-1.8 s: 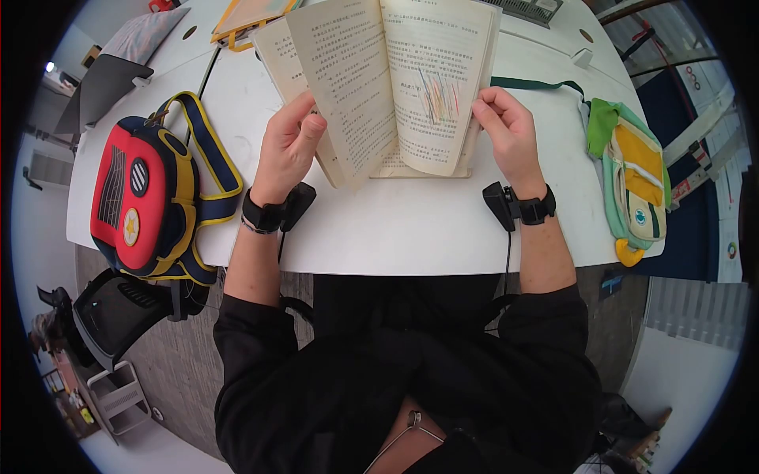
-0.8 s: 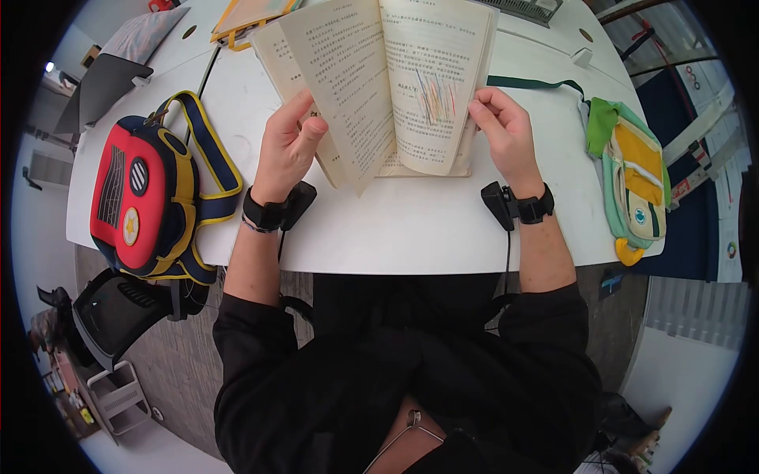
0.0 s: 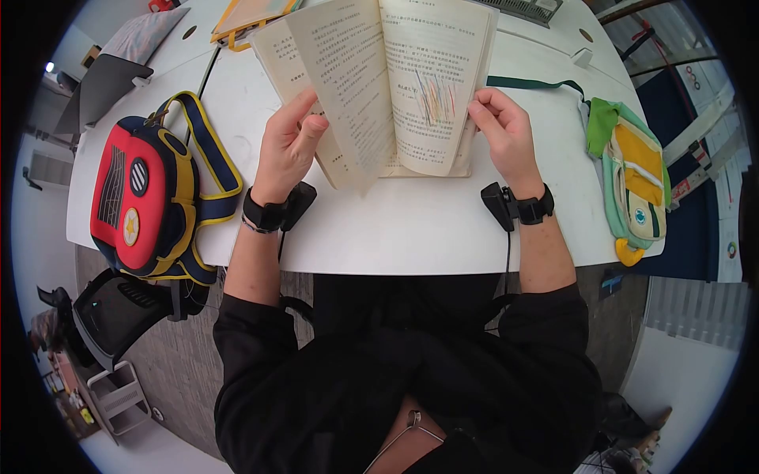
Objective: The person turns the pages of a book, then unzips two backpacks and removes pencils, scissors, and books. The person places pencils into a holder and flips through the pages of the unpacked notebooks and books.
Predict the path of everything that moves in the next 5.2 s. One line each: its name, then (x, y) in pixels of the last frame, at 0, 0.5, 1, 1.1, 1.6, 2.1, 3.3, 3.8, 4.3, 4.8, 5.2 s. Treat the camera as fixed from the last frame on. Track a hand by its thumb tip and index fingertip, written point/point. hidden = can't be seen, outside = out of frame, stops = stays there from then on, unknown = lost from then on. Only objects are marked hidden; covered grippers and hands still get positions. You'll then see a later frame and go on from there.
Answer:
left hand: (323, 120)/(331, 80) (320, 113)/(329, 79) (314, 110)/(331, 81) (314, 106)/(331, 78) (295, 86)/(304, 81) (296, 87)/(306, 81) (295, 86)/(303, 93) (297, 87)/(303, 97) (289, 92)/(307, 89) (297, 97)/(312, 87) (303, 96)/(316, 86)

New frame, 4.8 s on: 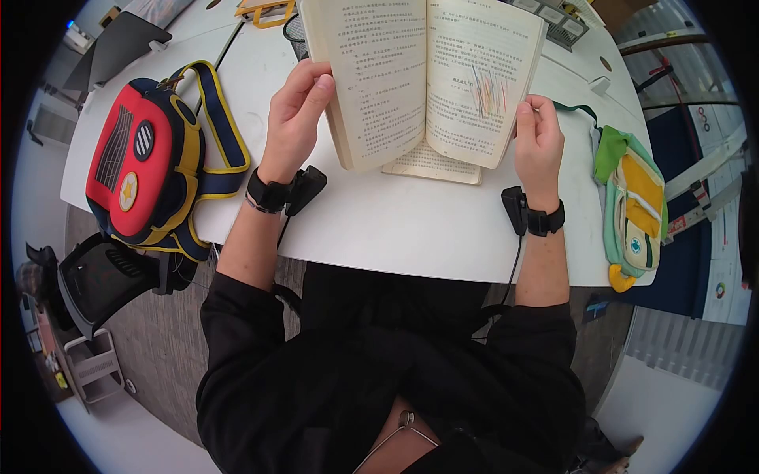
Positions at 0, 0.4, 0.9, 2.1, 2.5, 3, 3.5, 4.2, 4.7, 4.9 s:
open paperback book: (426, 71) (425, 71) (425, 72) (439, 81) (441, 68) (435, 66) stops
left hand: (327, 80)/(343, 72) (335, 79)/(348, 72) (340, 85)/(348, 73) (386, 126)/(392, 105) (353, 91)/(355, 91) (336, 77)/(339, 82) (333, 75)/(338, 73) stops
right hand: (523, 106)/(518, 106) (521, 106)/(517, 106) (519, 106)/(516, 106) (472, 130)/(484, 104) (521, 101)/(510, 113) (515, 103)/(505, 108) stops

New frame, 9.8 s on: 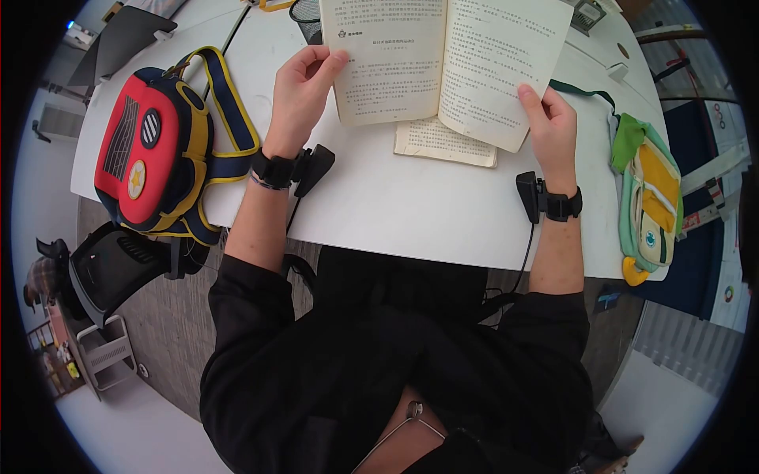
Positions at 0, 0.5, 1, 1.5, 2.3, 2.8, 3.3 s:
right hand: (523, 87)/(515, 92) (533, 85)/(526, 88) stops

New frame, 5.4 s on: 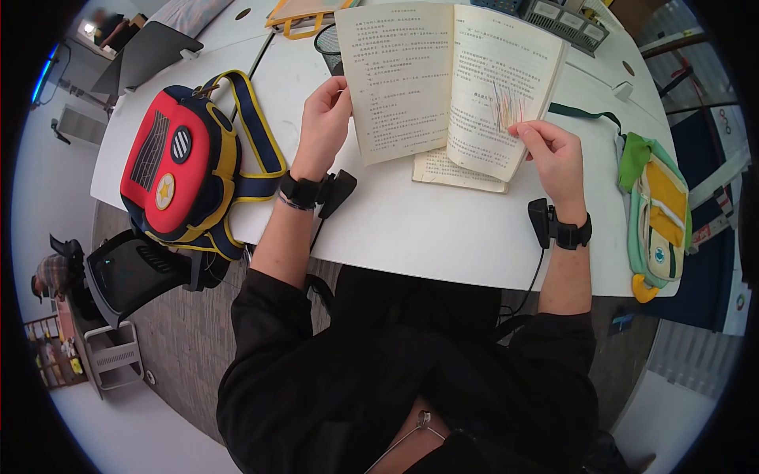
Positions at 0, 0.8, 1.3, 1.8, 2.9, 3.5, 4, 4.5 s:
open paperback book: (452, 83) (460, 87) (471, 86) (459, 79) stops
left hand: (354, 86)/(366, 88) (383, 101)/(390, 100) (402, 111)/(401, 113) (365, 89)/(366, 90) (386, 120)/(383, 78) (370, 117)/(378, 96) (370, 118)/(376, 102) (370, 120)/(376, 103)
right hand: (522, 128)/(514, 130) (523, 129)/(512, 117) (526, 129)/(523, 118) (532, 120)/(525, 130) stops

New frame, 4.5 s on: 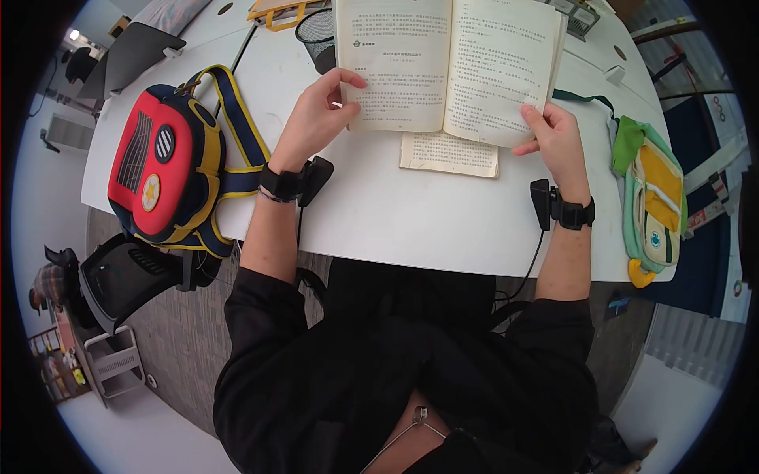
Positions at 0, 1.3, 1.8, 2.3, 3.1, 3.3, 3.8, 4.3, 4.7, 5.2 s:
left hand: (354, 108)/(360, 90) (352, 110)/(360, 90) (353, 115)/(362, 89) (357, 108)/(360, 90) (365, 95)/(324, 32) (368, 98)/(325, 31) (373, 99)/(350, 48) (373, 98)/(360, 57) stops
right hand: (524, 104)/(514, 105) (523, 104)/(513, 106) (524, 104)/(513, 105) (522, 109)/(512, 111) (519, 113)/(506, 114) (524, 107)/(515, 107) (525, 112)/(521, 120) (533, 92)/(525, 97) (540, 93)/(535, 96) (539, 99)/(533, 110)

